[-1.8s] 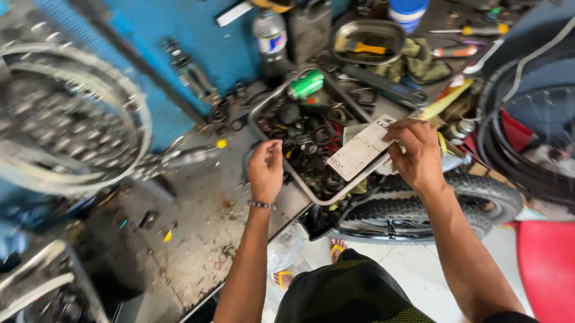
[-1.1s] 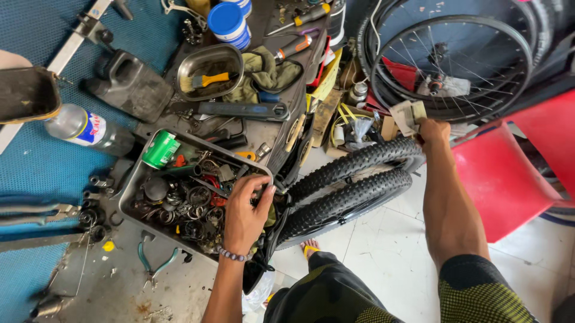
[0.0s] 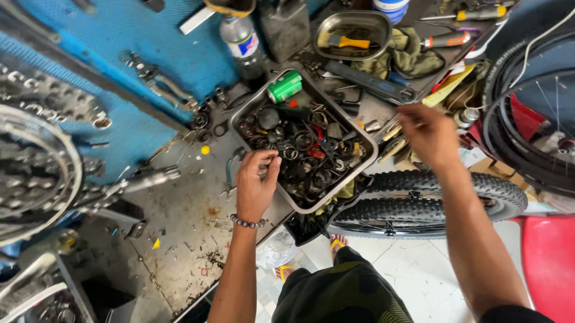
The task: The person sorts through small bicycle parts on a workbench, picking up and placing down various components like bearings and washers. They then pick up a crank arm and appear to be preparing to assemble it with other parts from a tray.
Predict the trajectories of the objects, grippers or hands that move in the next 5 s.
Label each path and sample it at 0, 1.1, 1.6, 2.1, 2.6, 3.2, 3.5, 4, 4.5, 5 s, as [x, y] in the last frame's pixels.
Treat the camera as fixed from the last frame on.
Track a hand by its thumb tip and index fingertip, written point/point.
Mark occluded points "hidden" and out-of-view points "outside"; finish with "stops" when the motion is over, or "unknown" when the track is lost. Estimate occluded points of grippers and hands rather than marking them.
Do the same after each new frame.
bunch of small washers and bolts: [214, 258] [214, 258] [214, 258] [214, 258] [214, 258] [221, 268] [228, 237] [300, 170] hidden hidden
bunch of small metal bits: hidden hidden hidden hidden hidden hidden [146, 307] [146, 307] [146, 307] outside
left hand: [278, 159]/[275, 153] [267, 198]/[264, 193] [243, 263]/[238, 258] outside outside [188, 294]/[185, 294] [194, 285]/[189, 284] [281, 220]/[277, 202] [217, 293]/[193, 276] [213, 272]/[207, 271]
right hand: [401, 120]/[401, 109] [496, 157]/[504, 159] [277, 169]/[273, 163] [231, 184]/[229, 177] [228, 283]/[195, 264] [224, 269]/[216, 263] [219, 244]/[208, 241] [296, 169]/[286, 167] [227, 273]/[212, 255] [213, 270]/[212, 266]

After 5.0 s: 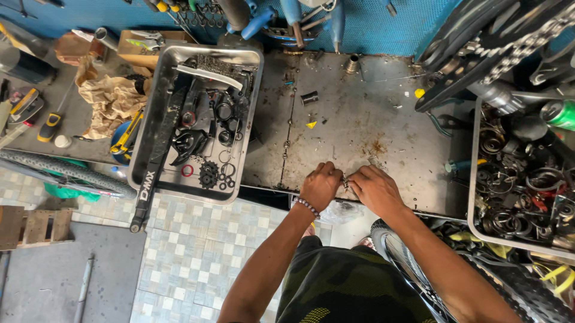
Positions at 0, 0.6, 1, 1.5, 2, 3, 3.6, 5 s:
black cylindrical spacer: [309, 98] [309, 98] [309, 98] [300, 95] [300, 101] [305, 116] [310, 123] [516, 195]
bunch of small metal bits: [345, 182] [417, 183] hidden hidden hidden hidden hidden hidden
left hand: [342, 183]/[339, 177] [397, 175]/[395, 163] [493, 186]/[482, 184] [300, 110]/[299, 94] [305, 114]/[296, 105] [302, 126]/[295, 120] [306, 132]/[297, 124] [509, 203]/[503, 192]
right hand: [350, 184]/[352, 180] [397, 181]/[403, 172] [525, 197]/[533, 193] [424, 117]/[433, 102] [408, 72]/[414, 63] [373, 42]/[387, 36] [393, 47]/[388, 55] outside

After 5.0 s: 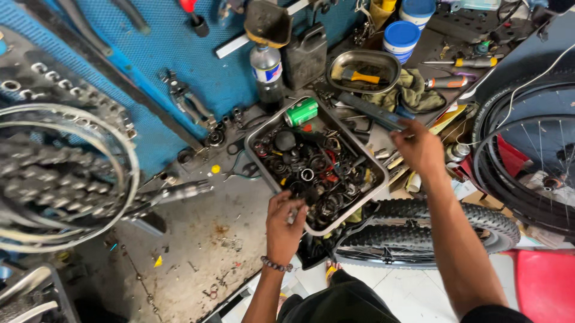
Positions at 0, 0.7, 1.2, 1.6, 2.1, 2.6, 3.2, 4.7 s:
dark olive rag: [416, 92] [444, 80] [467, 157] [433, 210] [431, 195] [411, 178] [417, 182] [393, 99]
left hand: [304, 206]/[298, 202] [339, 191]/[333, 177] [389, 150]/[410, 150] [431, 206]/[435, 197] [421, 196]/[409, 179] [388, 154]/[391, 178] [406, 157]/[402, 171] [340, 222]/[340, 225]
right hand: [394, 135]/[401, 121] [473, 57]/[469, 69] [466, 121]/[458, 125] [409, 201]/[409, 191] [481, 176]/[428, 166] [521, 200]/[422, 159] [440, 222]/[405, 187] [390, 109]/[403, 97]

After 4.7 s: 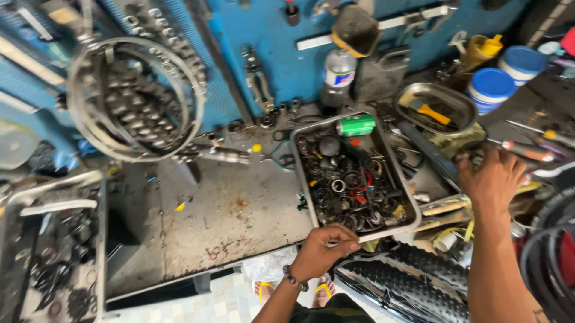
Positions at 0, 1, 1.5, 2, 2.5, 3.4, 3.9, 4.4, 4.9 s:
metal tray full of small parts with green can: [354, 178] [354, 178] [354, 178] [354, 178] [365, 167] [321, 177] [236, 200] [245, 182] [251, 173]
dark olive rag: [472, 151] hidden hidden hidden [450, 130] [450, 130] [450, 130] [450, 130] hidden
left hand: [354, 243]/[352, 246] outside/[141, 317] [246, 278]/[253, 262] [330, 202]/[323, 196] [325, 184]/[317, 178] [271, 192]/[268, 189] [192, 212]/[189, 214] [203, 191]/[199, 189] [209, 184]/[205, 183]
right hand: [463, 160]/[484, 153] [184, 247]/[187, 233] unknown

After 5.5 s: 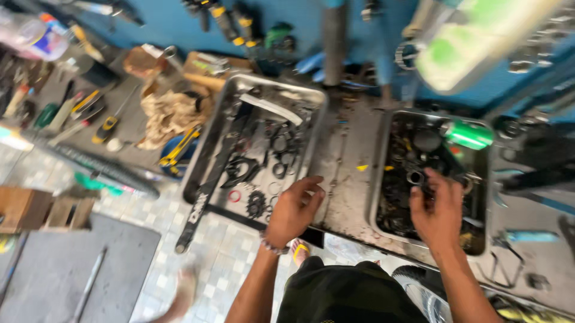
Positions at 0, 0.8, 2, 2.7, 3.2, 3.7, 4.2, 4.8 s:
black DMX crank arm: [214, 178] [214, 178] [214, 178] [214, 178] [225, 151] [196, 192] [194, 190] [196, 179]
black bearing ring: hidden hidden [264, 182] [263, 188] [265, 171] [260, 170] stops
left hand: [321, 193]/[319, 177] [185, 173]/[183, 166] [198, 174]/[197, 168] [200, 180]/[190, 169] [221, 193]/[210, 173] [187, 218]/[211, 203] [184, 225]/[207, 205] [200, 234]/[187, 214]
right hand: [416, 189]/[430, 171] [318, 173]/[323, 166] [280, 193]/[277, 187] [261, 197]/[262, 184] [274, 183]/[274, 170] [271, 182]/[270, 168] [275, 181]/[274, 168] [254, 139]/[250, 129]

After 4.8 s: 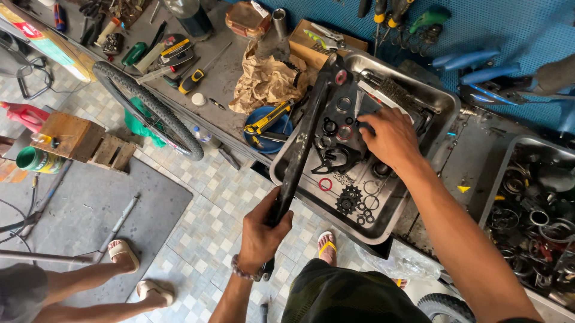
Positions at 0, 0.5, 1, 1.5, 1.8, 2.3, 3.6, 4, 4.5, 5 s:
black DMX crank arm: [301, 157] [301, 149] [325, 189] [327, 190] [337, 184] [321, 175] [329, 176] [332, 178] [332, 178] [319, 191]
small black pivot bolt: [359, 125] [360, 125] [377, 129] [406, 131] [409, 128] [386, 130] [380, 131] hidden hidden hidden
left hand: [290, 214]/[280, 189] [283, 222]/[269, 196] [291, 243]/[318, 232] [298, 248]/[319, 228] [309, 250]/[317, 225] [307, 238]/[296, 209] [306, 239]/[295, 210] [308, 245]/[296, 217] [312, 248]/[300, 225] [313, 220]/[311, 207]
right hand: [362, 132]/[361, 120] [357, 133]/[362, 121] [377, 136]/[381, 124] [408, 138]/[411, 124] [412, 137]/[417, 118] [396, 133]/[396, 123] [382, 147]/[384, 133] [385, 133]/[380, 129] [382, 126]/[380, 124] [350, 188]/[345, 175]

